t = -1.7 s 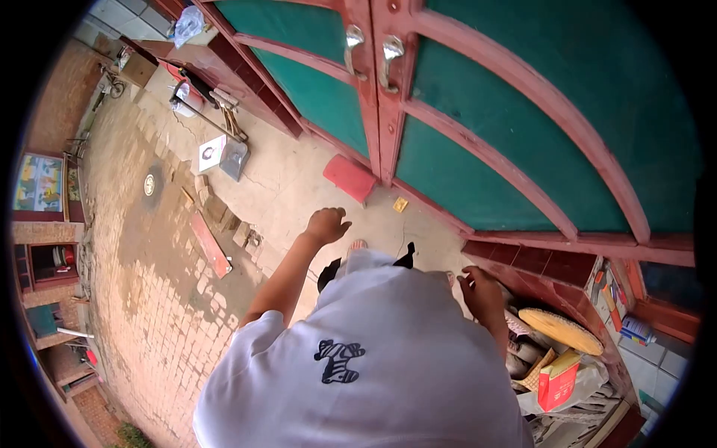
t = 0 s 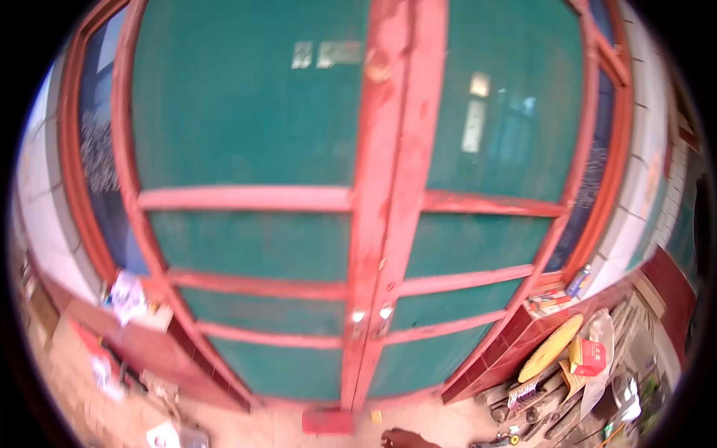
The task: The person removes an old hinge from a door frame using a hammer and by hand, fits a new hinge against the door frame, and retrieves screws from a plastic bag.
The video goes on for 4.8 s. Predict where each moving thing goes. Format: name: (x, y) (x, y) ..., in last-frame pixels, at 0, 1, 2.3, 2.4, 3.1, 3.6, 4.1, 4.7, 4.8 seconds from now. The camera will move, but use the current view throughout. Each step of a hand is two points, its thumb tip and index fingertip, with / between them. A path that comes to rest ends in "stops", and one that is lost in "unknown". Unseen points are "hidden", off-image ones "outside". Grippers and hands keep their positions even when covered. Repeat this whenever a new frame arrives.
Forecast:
left hand: outside/(323, 447) outside (431, 413)/(426, 413) (444, 404)/(439, 405) (538, 323)/(537, 324) (553, 291)/(553, 289) (549, 297)/(549, 294) (550, 286)/(548, 286) (551, 282)/(550, 283)
right hand: (383, 445)/(385, 440) (320, 430)/(323, 426) (504, 413)/(505, 411) (509, 402)/(510, 400) (569, 313)/(569, 310) (561, 301)/(560, 292) (563, 304)/(564, 296) (562, 300)/(561, 292) (561, 299)/(561, 291)

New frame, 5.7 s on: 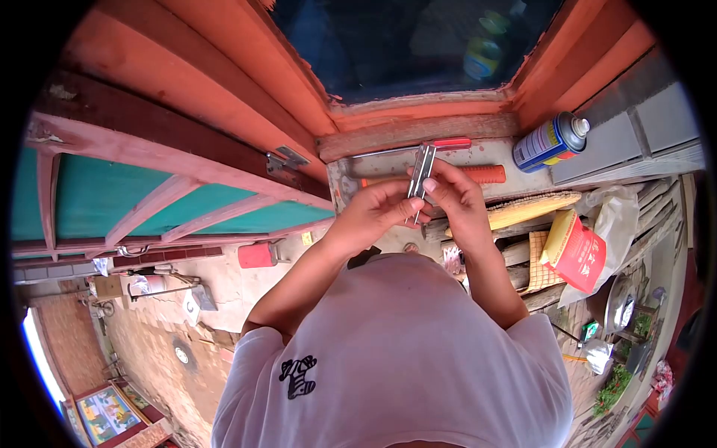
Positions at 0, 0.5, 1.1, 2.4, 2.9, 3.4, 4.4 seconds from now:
silver metal hinge: (422, 176) (415, 179) (422, 182) (407, 160) (301, 161) hidden hidden
left hand: (417, 198)/(427, 194) (399, 188)/(408, 197) (401, 195)/(409, 198) (380, 181)/(373, 186) (248, 204)/(237, 202) unknown
right hand: (428, 183)/(420, 163) (437, 179)/(430, 170) (445, 190)/(438, 177) (418, 179)/(412, 176) (298, 182)/(299, 171) unknown

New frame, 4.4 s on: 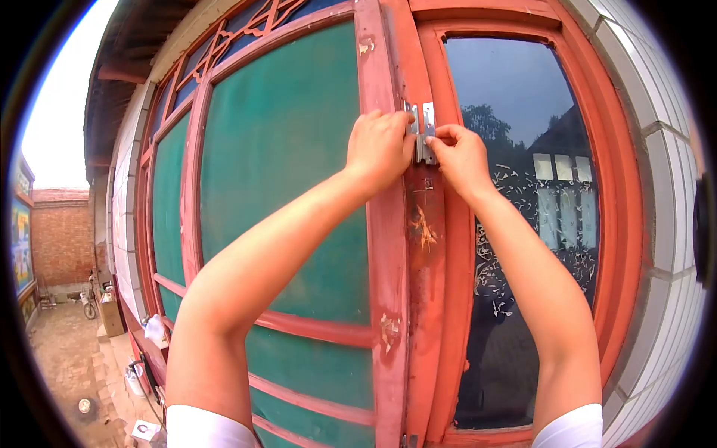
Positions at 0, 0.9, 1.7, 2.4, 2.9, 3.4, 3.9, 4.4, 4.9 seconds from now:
silver metal hinge: (422, 132) (417, 84) (411, 97) (417, 102) (413, 99) (414, 101) (415, 98) (409, 97) (408, 100)
left hand: (409, 135)/(408, 122) (407, 102)/(399, 93) (397, 106)/(395, 89) (405, 102)/(404, 88) (398, 109)/(400, 93) (399, 110)/(400, 93) (403, 115)/(401, 78) (401, 112)/(398, 84) (398, 114)/(396, 86)
right hand: (430, 137)/(433, 139) (418, 96)/(421, 98) (419, 101)/(423, 99) (421, 93)/(427, 97) (421, 101)/(427, 101) (420, 106)/(442, 101) (419, 110)/(420, 99) (413, 111)/(420, 95) (413, 114)/(420, 95)

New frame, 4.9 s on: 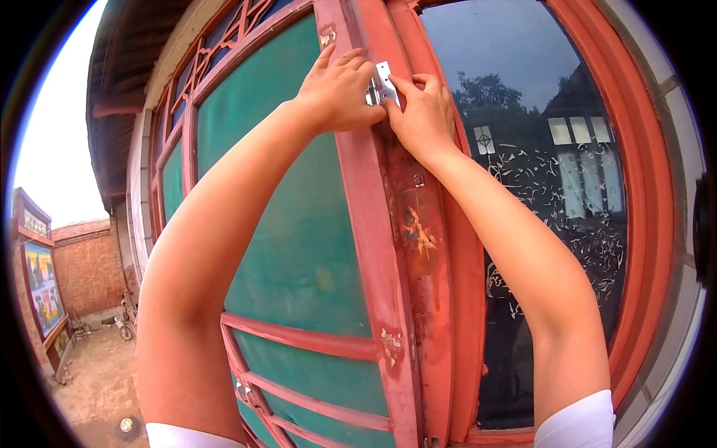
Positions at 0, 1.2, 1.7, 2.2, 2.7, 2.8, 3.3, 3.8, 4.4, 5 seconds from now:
right hand: (390, 101)/(394, 78) (402, 100)/(393, 82) (399, 105)/(393, 80) (402, 103)/(388, 79) (395, 106)/(381, 74) (395, 108)/(382, 75) (397, 106)/(382, 72) (394, 108)/(390, 74) (396, 107)/(389, 73) (390, 108)/(372, 96)

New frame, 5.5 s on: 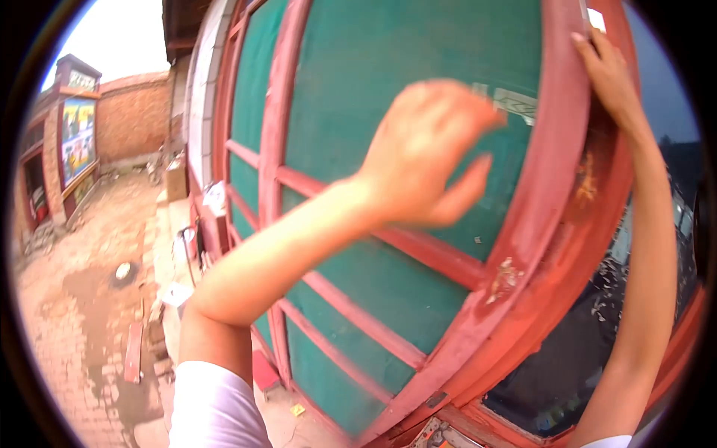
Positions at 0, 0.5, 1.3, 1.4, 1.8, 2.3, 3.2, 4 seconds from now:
left hand: (472, 158)/(495, 120) (257, 262)/(245, 250) (267, 269)/(264, 261) (264, 267)/(262, 260) (263, 266)/(261, 261) (266, 263)/(264, 259) (259, 296)/(253, 280) (387, 122)/(408, 107)
right hand: (573, 35)/(579, 26) (434, 106)/(442, 74) (333, 332)/(345, 318) (326, 348)/(338, 336) (309, 380)/(321, 375) (311, 388)/(323, 384) (366, 338)/(378, 331) (573, 35)/(585, 24)

